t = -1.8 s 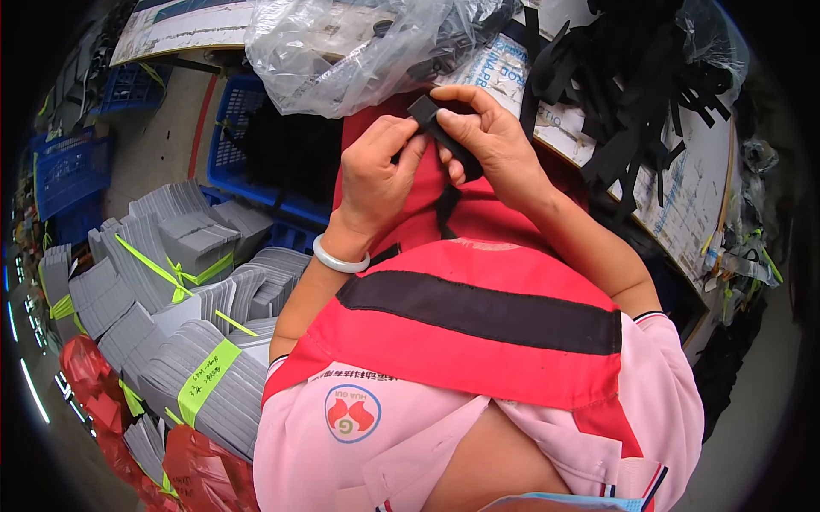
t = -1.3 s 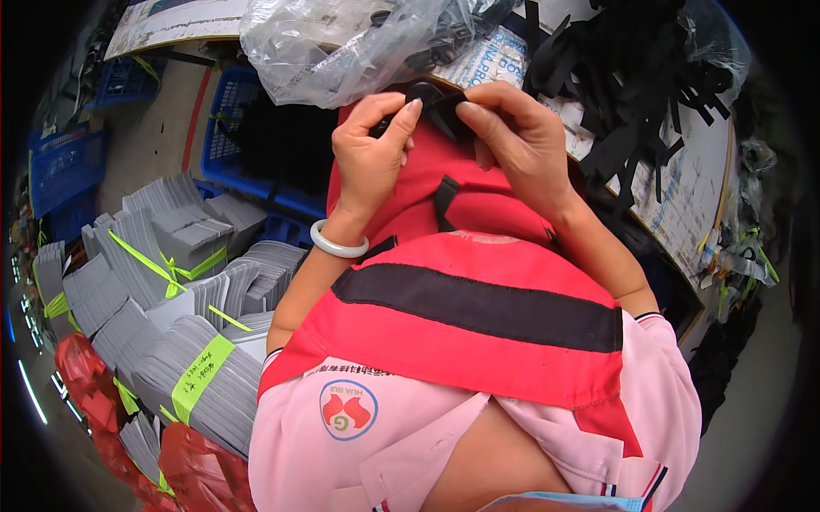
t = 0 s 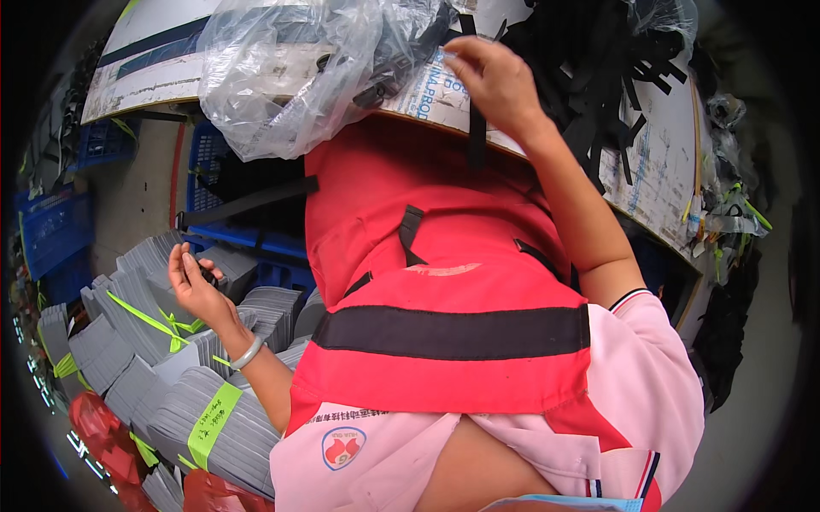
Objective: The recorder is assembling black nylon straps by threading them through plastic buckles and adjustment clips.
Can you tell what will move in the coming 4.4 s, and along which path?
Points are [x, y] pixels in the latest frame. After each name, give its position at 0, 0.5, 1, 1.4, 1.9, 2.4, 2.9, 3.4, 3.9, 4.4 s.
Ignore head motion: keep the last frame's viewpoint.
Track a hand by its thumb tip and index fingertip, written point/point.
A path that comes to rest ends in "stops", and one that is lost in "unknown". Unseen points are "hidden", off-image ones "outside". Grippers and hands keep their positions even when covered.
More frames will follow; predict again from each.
black nylon strap: hidden hidden [605, 88] [517, 147] [451, 195] [459, 194] [467, 194] [475, 194] [444, 188] [451, 177]
black plastic buckle: hidden hidden hidden [380, 176] [390, 176] [415, 210] [418, 206] [427, 179] [408, 153] [419, 150]
left hand: [192, 247]/[182, 237] [350, 171]/[345, 139] [382, 166]/[367, 114] [397, 188]/[379, 111] [373, 170]/[387, 151] [409, 141]/[409, 140] [437, 135]/[435, 128] [404, 190]/[410, 163] [412, 165]/[408, 155] [414, 170]/[416, 157]
right hand: [451, 61]/[451, 47] outside outside [396, 167]/[396, 167] [401, 166]/[403, 176] [422, 201]/[422, 206] [427, 198]/[426, 203] [436, 167]/[437, 184] [430, 159]/[428, 169] [431, 134]/[423, 133]

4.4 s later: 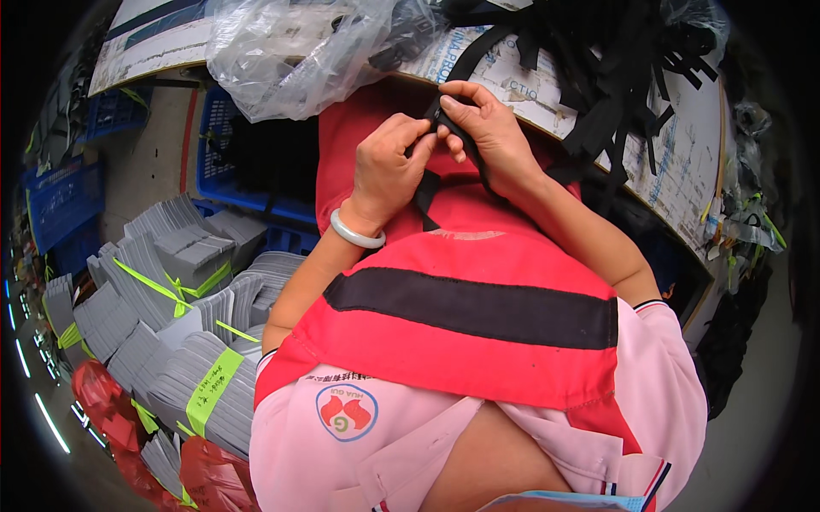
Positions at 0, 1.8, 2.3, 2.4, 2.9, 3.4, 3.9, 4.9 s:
black nylon strap: [468, 146] [396, 173] [397, 187] [386, 158] hidden hidden hidden hidden
black nylon strap: [471, 56] [471, 56] [471, 56] [471, 56] [398, 126] [390, 165] [414, 170] [391, 151]
black plastic buckle: [434, 116] [388, 147] [394, 166] [378, 188] hidden hidden hidden hidden
black plastic buckle: hidden hidden hidden hidden [302, 162] [358, 145] [380, 140] [384, 138]
black plastic buckle: hidden hidden hidden hidden [313, 210] hidden hidden [376, 186]
left hand: [429, 136]/[432, 123] [380, 161]/[379, 149] [381, 170]/[383, 160] [353, 187]/[358, 181] [300, 167]/[298, 143] [373, 152]/[372, 139] [384, 155]/[383, 139] [384, 140]/[395, 137]
right hand: [448, 100]/[440, 99] [405, 138]/[414, 154] [403, 149]/[402, 161] [408, 130]/[407, 142] [431, 120]/[414, 111] [392, 151]/[398, 160] [404, 147]/[410, 160] [402, 136]/[399, 131]

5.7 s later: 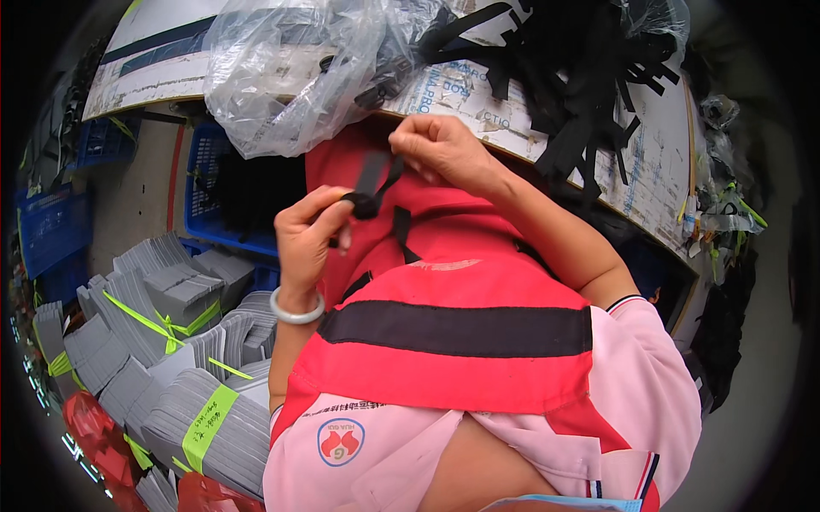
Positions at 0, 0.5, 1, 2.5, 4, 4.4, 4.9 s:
black nylon strap: hidden hidden [375, 121] [414, 193] hidden hidden hidden
black plastic buckle: [303, 210] [272, 206] [334, 174] [364, 162] hidden hidden hidden
clear plastic bag of buckles: [314, 70] [314, 70] [314, 70] [314, 70] [323, 47] [334, 48] [324, 40]
left hand: [339, 206]/[345, 195] [274, 208]/[274, 188] [333, 172]/[335, 170] [355, 175]/[359, 162] [334, 65]/[335, 46] [383, 74]/[387, 42] [375, 34]/[369, 28]
right hand: [400, 133]/[403, 144] [478, 7]/[486, 6] [392, 131]/[389, 133] [372, 157]/[366, 159] [412, 108]/[411, 109] stops

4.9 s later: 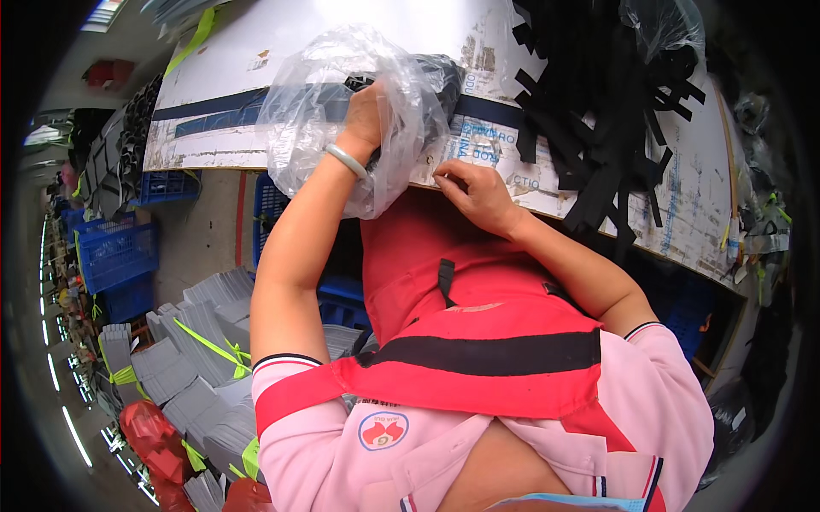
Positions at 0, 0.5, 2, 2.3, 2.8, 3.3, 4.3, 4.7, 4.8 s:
black plastic buckle: hidden hidden hidden hidden hidden [461, 236] [411, 207] stops
handful of black plastic buckles: [359, 83] hidden [427, 281] [428, 278] [426, 280] [437, 270] [411, 265] stops
clear plastic bag of buckles: [359, 115] [307, 117] [301, 153] stops
left hand: [404, 103]/[398, 97] [285, 74]/[283, 72] [425, 242]/[447, 247] [423, 245]/[443, 249] [423, 251]/[440, 252] [445, 245]/[456, 249] [413, 225]/[415, 212] [408, 220]/[401, 207] [409, 221]/[403, 208]
right hand: [441, 181]/[442, 178] [437, 183]/[435, 179] [441, 264]/[432, 253] [472, 208]/[462, 188] [474, 212]/[467, 202] [482, 202]/[483, 195] [431, 225]/[431, 245] [424, 208]/[417, 211] [429, 202]/[416, 198]

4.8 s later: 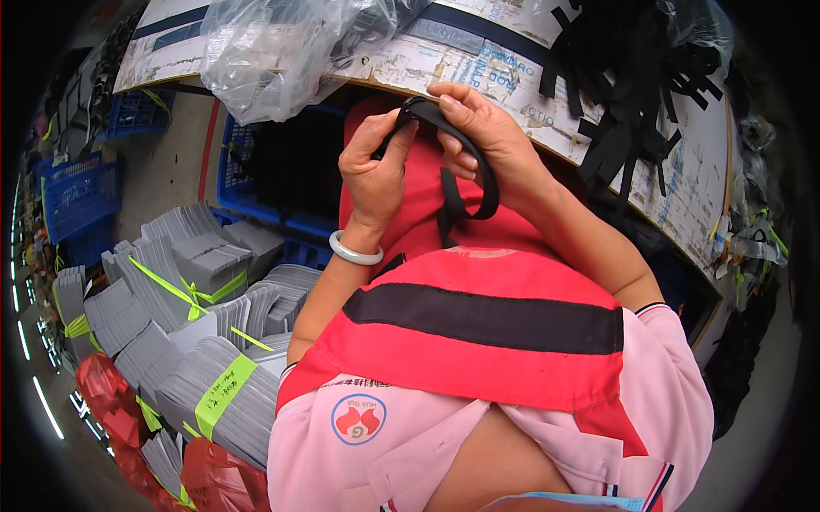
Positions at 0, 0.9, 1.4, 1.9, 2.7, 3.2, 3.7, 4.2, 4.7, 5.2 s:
black nylon strap: [484, 173] [440, 142] [376, 177] hidden hidden hidden hidden hidden hidden hidden
black nylon strap: hidden hidden hidden hidden [626, 181] [610, 178] [481, 183] [481, 167] [462, 153] [460, 165]
black plastic buckle: [414, 109] [426, 120] [340, 188] hidden hidden hidden hidden hidden hidden hidden
black plastic buckle: hidden hidden hidden hidden [409, 159] [477, 155] [451, 135] stops
handful of black plastic buckles: [407, 177] [404, 174] [397, 186] [390, 197] [396, 192] [444, 197] hidden hidden hidden hidden
left hand: [414, 129]/[409, 113] [414, 129]/[415, 121] [324, 184]/[327, 173] [378, 149]/[399, 144] [401, 152]/[420, 157] [470, 158]/[480, 165] [449, 152]/[455, 139] [447, 148]/[445, 132] [446, 158]/[448, 145] [438, 137]/[440, 132]
right hand: [451, 99]/[431, 99] [447, 137]/[446, 122] [438, 113]/[438, 125] [391, 175]/[392, 174] [627, 203]/[620, 184] [610, 196]/[609, 177] [483, 170]/[475, 176] [481, 145]/[468, 152] [469, 141]/[458, 134] [472, 164]/[480, 175]

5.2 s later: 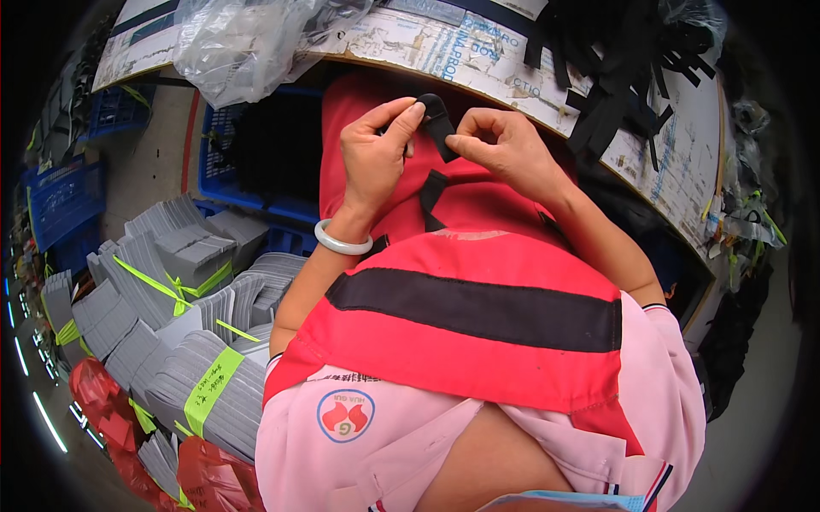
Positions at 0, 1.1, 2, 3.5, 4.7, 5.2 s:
black nylon strap: hidden hidden [602, 129] outside [442, 133] [434, 132]
black plastic buckle: hidden hidden [380, 131] [395, 108] [405, 104] [405, 113]
handful of black plastic buckles: hidden [364, 152] [372, 171] [381, 154] hidden [383, 160]
left hand: [418, 109]/[421, 103] [344, 104]/[367, 103] [370, 131]/[389, 132] [391, 115]/[403, 114] [405, 121]/[405, 106] [393, 117]/[407, 113]
right hand: [455, 135]/[464, 147] [375, 177]/[390, 187] [612, 139]/[609, 105] outside [421, 90]/[418, 74] [421, 109]/[418, 108]

